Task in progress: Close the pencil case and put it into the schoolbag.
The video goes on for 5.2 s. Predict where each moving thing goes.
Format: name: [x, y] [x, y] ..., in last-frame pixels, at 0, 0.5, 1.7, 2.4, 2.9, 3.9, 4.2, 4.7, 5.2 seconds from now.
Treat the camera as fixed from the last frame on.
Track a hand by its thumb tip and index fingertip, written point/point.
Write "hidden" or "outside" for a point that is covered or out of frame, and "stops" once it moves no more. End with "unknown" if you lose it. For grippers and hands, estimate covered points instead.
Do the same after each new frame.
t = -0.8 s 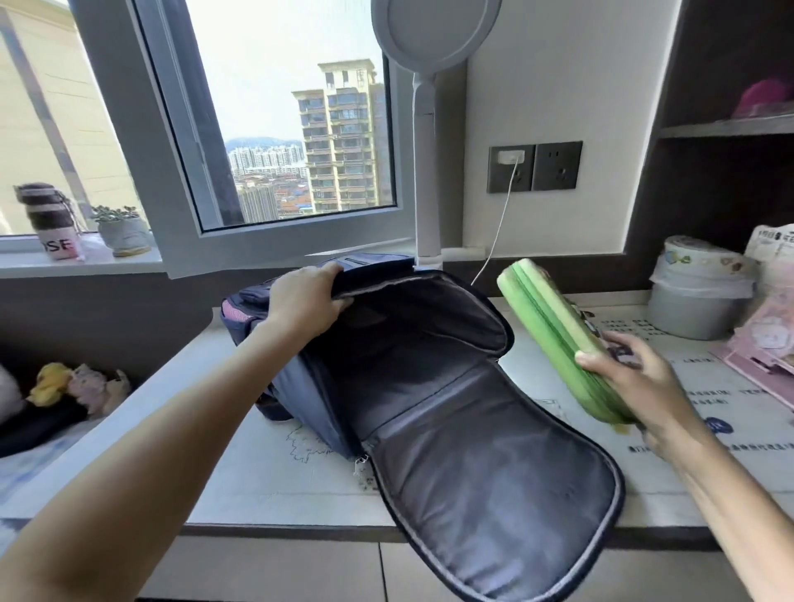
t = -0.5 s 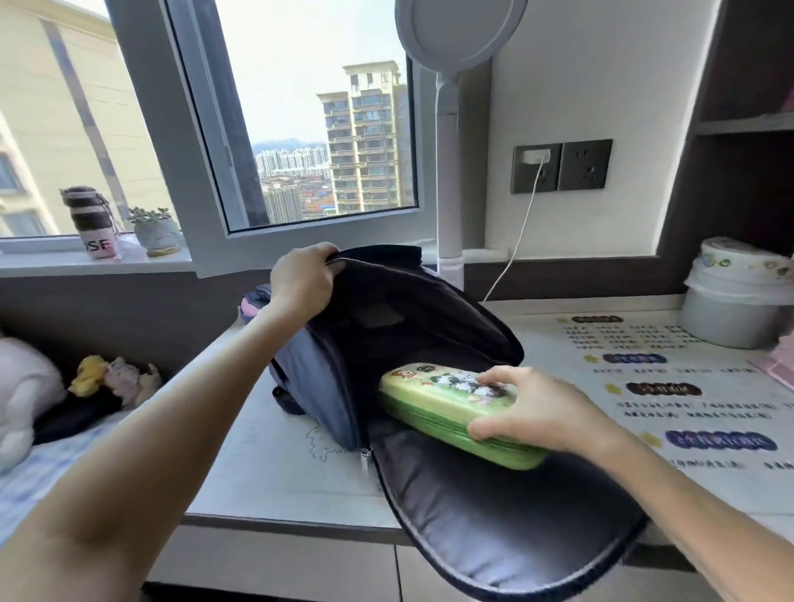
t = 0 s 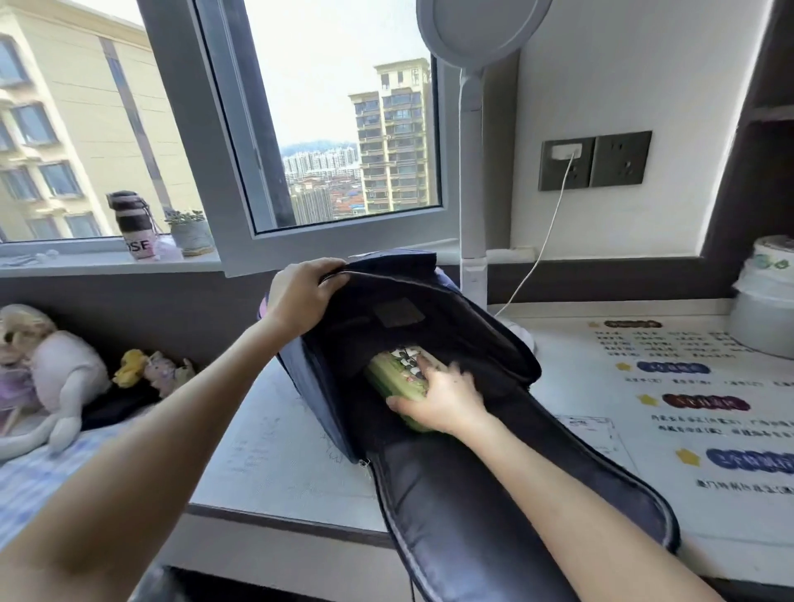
navy and pink schoolbag: [407, 366] [399, 362] [383, 368] [372, 367] [368, 339] [390, 365] [393, 363] [416, 364] [410, 363]
left hand: [347, 272]/[346, 261] [355, 284]/[354, 271] [353, 489]/[309, 412] [361, 463]/[301, 362] [360, 388]/[336, 335] [351, 389]/[325, 338] [389, 319]/[355, 266] [422, 286]/[419, 286] [403, 282]/[395, 288]
right hand: [389, 402]/[417, 358] [416, 401]/[408, 370] [387, 447]/[364, 389] [344, 424]/[352, 436] [314, 314]/[328, 316] [365, 253]/[376, 263] [431, 254]/[444, 278] [518, 299]/[532, 307] [568, 396]/[578, 404]

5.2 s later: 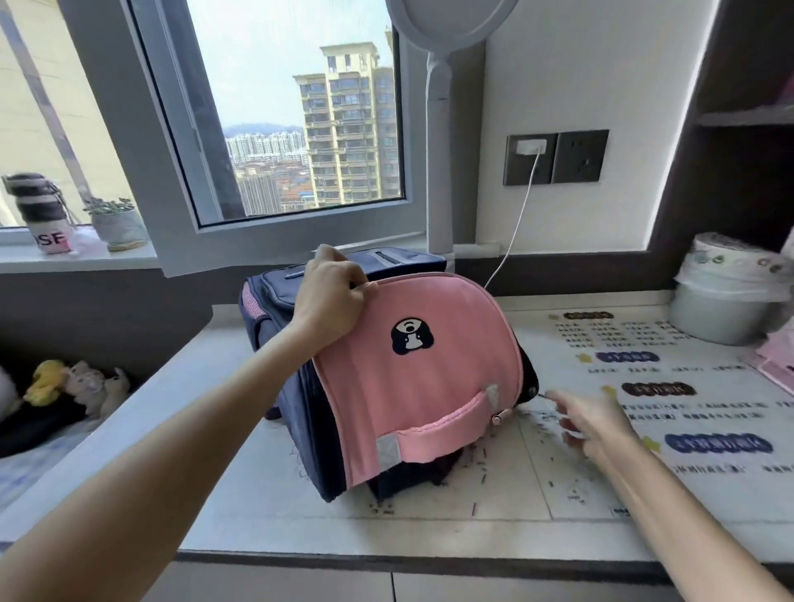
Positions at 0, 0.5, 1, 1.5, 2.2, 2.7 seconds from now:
navy and pink schoolbag: [387, 370] [382, 365] [291, 340] [215, 334] [171, 359] [163, 301]
left hand: [377, 283]/[368, 289] [373, 261]/[363, 270] [209, 184]/[210, 217] [170, 257]/[132, 252] [169, 282]/[155, 269] [212, 250]/[202, 249]
right hand: [542, 392]/[553, 401] [435, 396]/[470, 343] [388, 162]/[353, 141] [219, 69]/[254, 93] [234, 269]/[268, 202] [266, 243]/[265, 221]

